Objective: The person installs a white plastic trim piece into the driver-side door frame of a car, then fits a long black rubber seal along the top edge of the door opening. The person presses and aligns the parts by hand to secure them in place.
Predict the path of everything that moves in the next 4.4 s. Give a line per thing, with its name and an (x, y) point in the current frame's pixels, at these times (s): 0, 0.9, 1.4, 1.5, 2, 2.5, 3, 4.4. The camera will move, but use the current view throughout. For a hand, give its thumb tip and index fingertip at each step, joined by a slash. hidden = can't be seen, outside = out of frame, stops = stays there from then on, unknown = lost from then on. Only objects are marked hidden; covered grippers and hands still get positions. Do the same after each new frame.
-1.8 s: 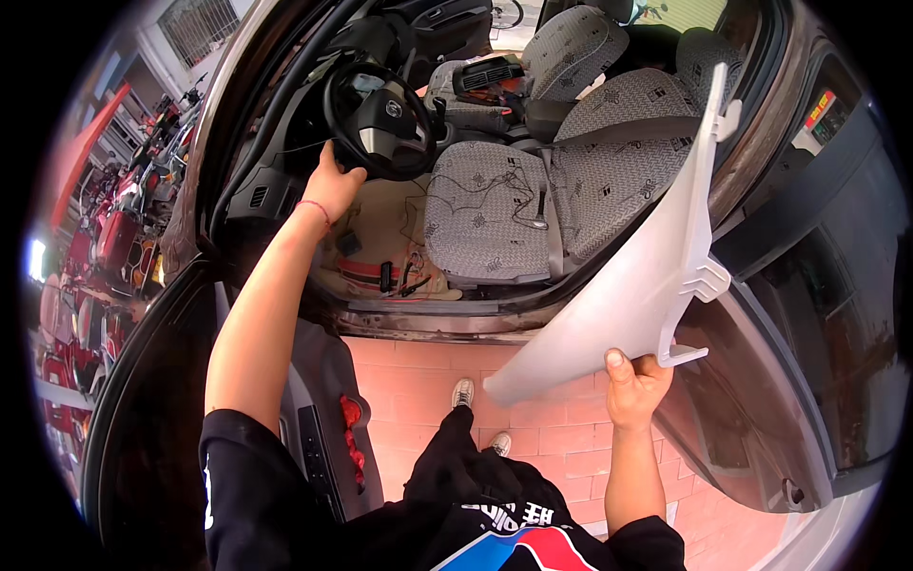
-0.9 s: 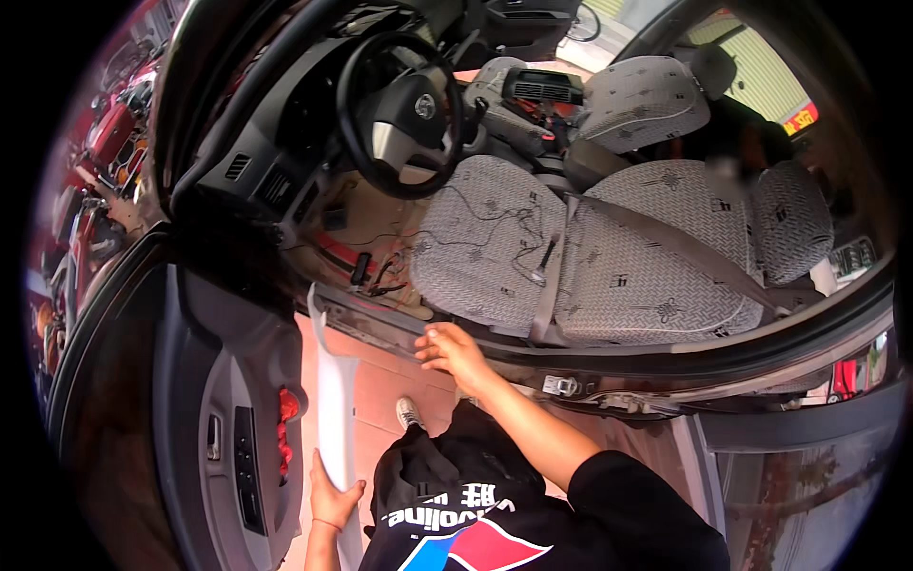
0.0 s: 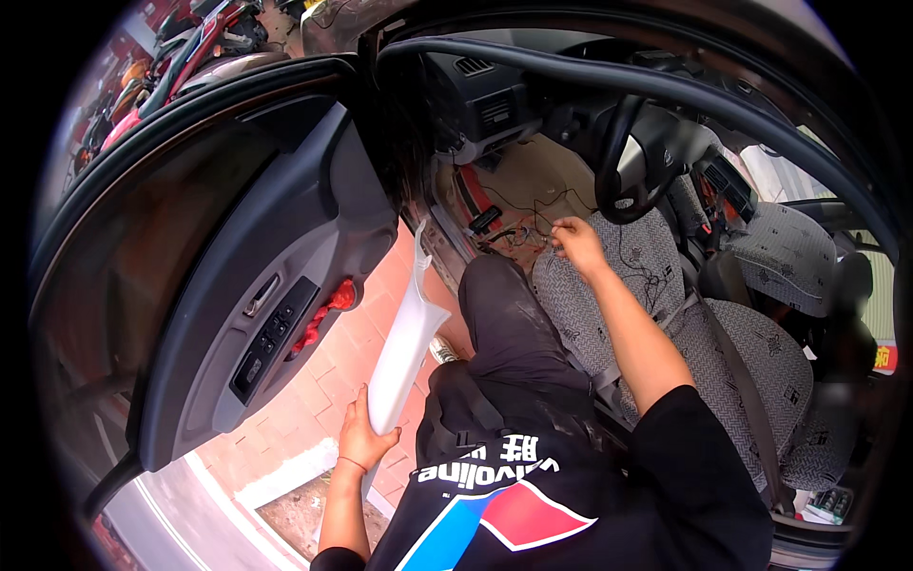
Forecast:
white plastic pillar trim: (398, 368) (434, 291) (442, 247) (441, 224) (440, 215) (439, 203) (574, 207) (558, 287)
thin black cable: (556, 228) (463, 167) (526, 171) (638, 32) (592, 70) (623, 195) hidden hidden
left hand: (396, 432)/(359, 383) (438, 359)/(399, 316) (428, 336)/(389, 283) (427, 322)/(390, 263) unknown
right hand: (553, 229)/(553, 224) (455, 184)/(463, 175) outside outside outside unknown

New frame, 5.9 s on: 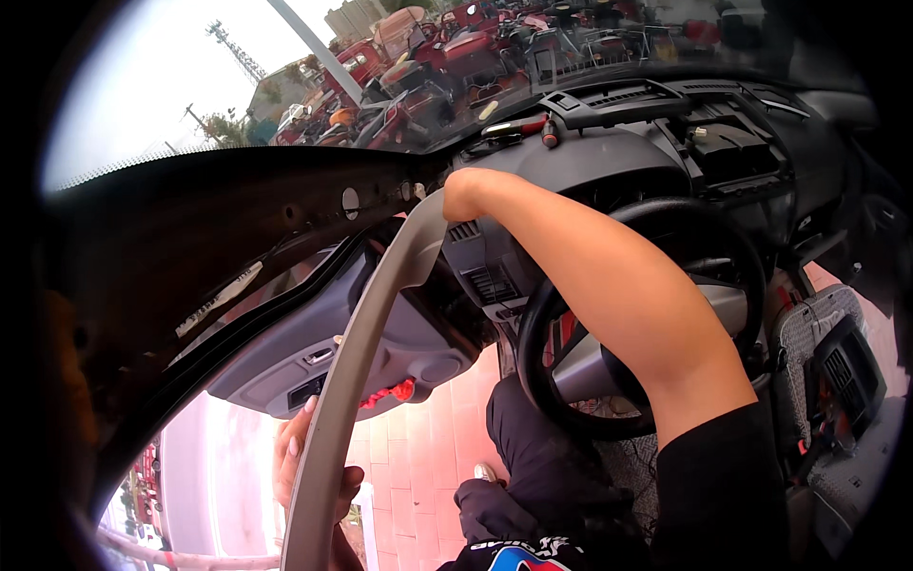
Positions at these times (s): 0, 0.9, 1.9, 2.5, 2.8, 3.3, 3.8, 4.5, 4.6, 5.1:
white plastic pillar trim: (341, 393) (326, 397) (264, 293) (260, 240) (306, 224) (286, 242) (268, 292) (314, 201) (275, 264) (309, 195)
thin black cable: (445, 193) (463, 197) (534, 202) (389, 130) (384, 121) (366, 126) (294, 146) (301, 63) (127, 398) (243, 567)
left hand: (358, 458)/(299, 411) (338, 498)/(276, 465) (384, 259)/(362, 232) (389, 213)/(369, 210) (400, 212)/(370, 196) (395, 213)/(385, 215) (389, 246)/(363, 227) (381, 223)/(365, 230) (382, 226)/(363, 220) (391, 194)/(388, 204)
right hand: (462, 214)/(461, 213) (427, 167)/(431, 170) (375, 131)/(368, 130) (407, 140)/(398, 140) (388, 136)/(383, 133) (378, 131)/(366, 124) (321, 134)/(320, 135) unknown

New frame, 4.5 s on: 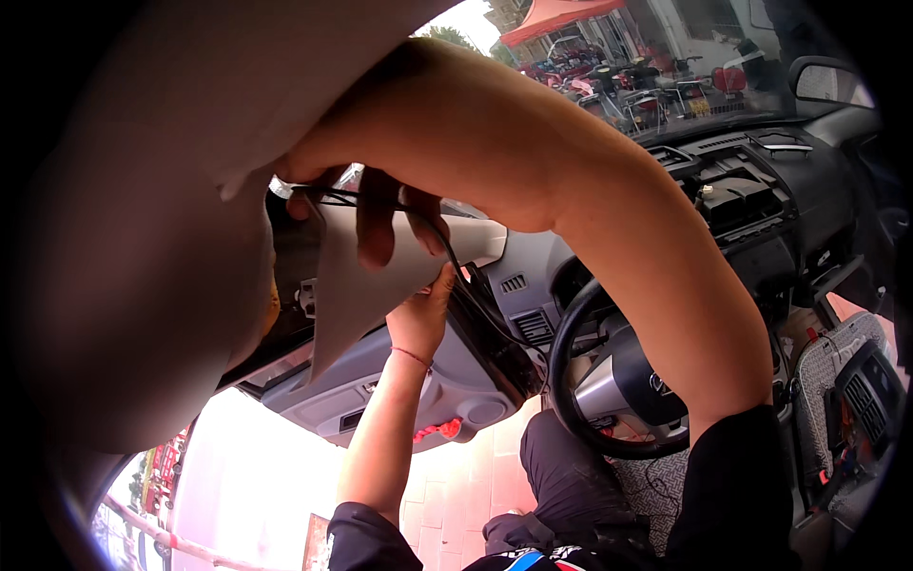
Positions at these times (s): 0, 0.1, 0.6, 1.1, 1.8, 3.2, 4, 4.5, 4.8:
white plastic pillar trim: (388, 271) (356, 311) (387, 267) (360, 265) (406, 259) (464, 220) (488, 188) (481, 208) (460, 228)
thin black cable: (435, 236) (372, 302) (329, 451) (410, 457) (406, 467) (786, 285) stops
left hand: (433, 290)/(422, 295) (434, 293)/(420, 288) (441, 271)/(439, 278) (385, 321)/(361, 305) (274, 341)/(257, 257) (490, 489)/(481, 462) (500, 521)/(496, 496) (502, 525)/(500, 500) (505, 523)/(503, 499)
right hand: (305, 245)/(285, 234) (306, 255)/(285, 230) (391, 511)/(360, 498) (347, 324)/(359, 195) (379, 321)/(388, 195) (440, 225)/(463, 188) (480, 137)/(499, 100) (455, 183)/(477, 128) (438, 210)/(447, 157)

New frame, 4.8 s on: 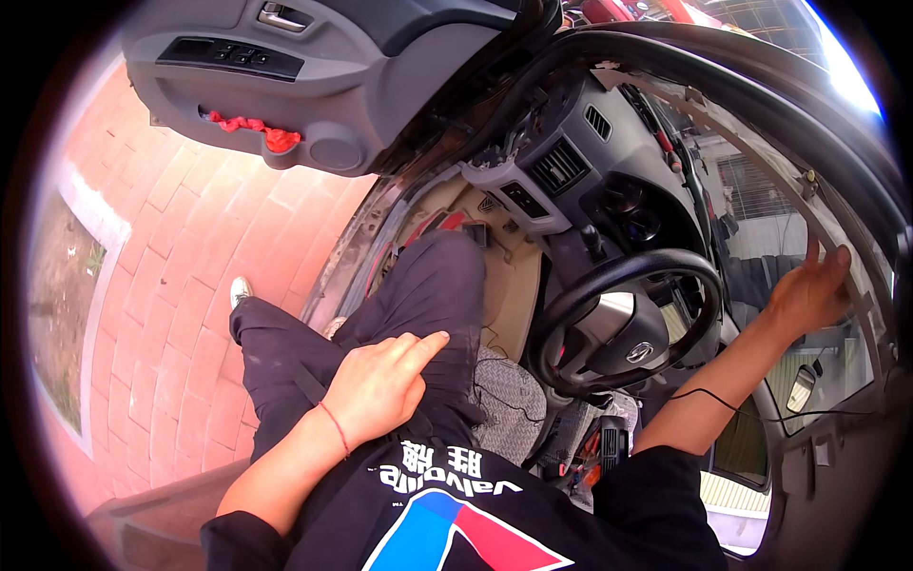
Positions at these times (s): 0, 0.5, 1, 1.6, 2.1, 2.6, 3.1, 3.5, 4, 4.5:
white plastic pillar trim: (782, 174) (783, 156) (789, 147) (770, 130) (813, 179) (798, 171) (822, 180) (842, 213) (851, 226) (860, 249)
left hand: (412, 371)/(440, 338) (432, 375)/(465, 345) (438, 385)/(470, 359) (439, 376)/(473, 346) (627, 170)/(660, 133) (509, 233)/(542, 207) (557, 261)/(587, 237) (648, 199)/(688, 167) unknown
right hand: (844, 244)/(854, 238) (836, 180)/(848, 179) (827, 163)/(841, 158) (711, 101)/(725, 89) (839, 194)/(856, 182) unknown

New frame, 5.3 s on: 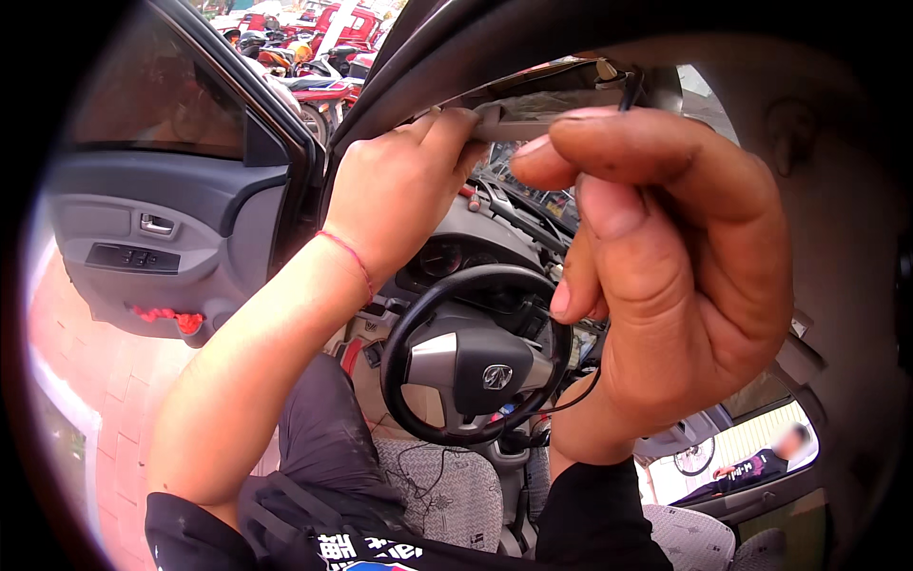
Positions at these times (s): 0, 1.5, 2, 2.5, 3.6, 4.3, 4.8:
white plastic pillar trim: (531, 121) (573, 112) stops
thin black cable: (625, 107) (407, 15) (269, 28) outside outside (268, 16) outside
long black rubber door seal: (456, 64) (269, 86) (172, 89) (200, 51) (193, 57) (169, 76) (160, 112)
left hand: (478, 151)/(463, 128) (456, 24)/outside outside outside outside (466, 6)/outside (545, 43)/outside
right hand: (691, 179)/(674, 103) (464, 140)/(578, 79) (349, 168)/(442, 63) (408, 42)/(488, 33) (508, 78)/outside (512, 60)/(500, 77) (538, 61)/(477, 24)

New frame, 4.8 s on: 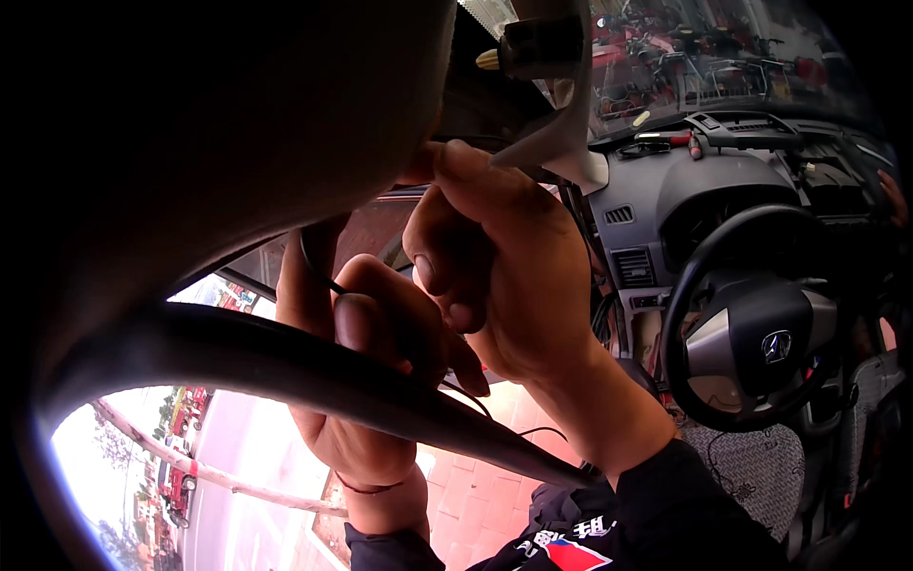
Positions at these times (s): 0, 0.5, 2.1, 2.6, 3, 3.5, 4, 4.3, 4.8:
white plastic pillar trim: (566, 103) (566, 103) (566, 103) (566, 103) (592, 90) (553, 92) (569, 94) (583, 74) (612, 34)
thin black cable: (317, 268) (327, 268) (429, 412) (337, 332) (390, 280) (409, 233) (534, 468) stops
long black rubber door seal: (314, 371) (304, 364) (344, 425) (317, 367) (333, 306) (382, 263) (461, 271) (588, 175) (588, 175)
left hand: (328, 302)/(325, 184) (341, 299)/(323, 197) (279, 356)/(284, 271) (210, 285)/(235, 253) (460, 259)/(305, 165) (492, 162)/(395, 128) (340, 304)/(373, 179) (475, 220)/(427, 176) (505, 143)/(418, 99)
right hand: (447, 134)/(386, 183) (453, 145)/(370, 170) (477, 226)/(408, 148) (483, 207)/(421, 175) (565, 195)/(592, 135) (553, 177)/(550, 81) (566, 171)/(541, 95) (592, 156)/(580, 105) (573, 159)/(557, 90)

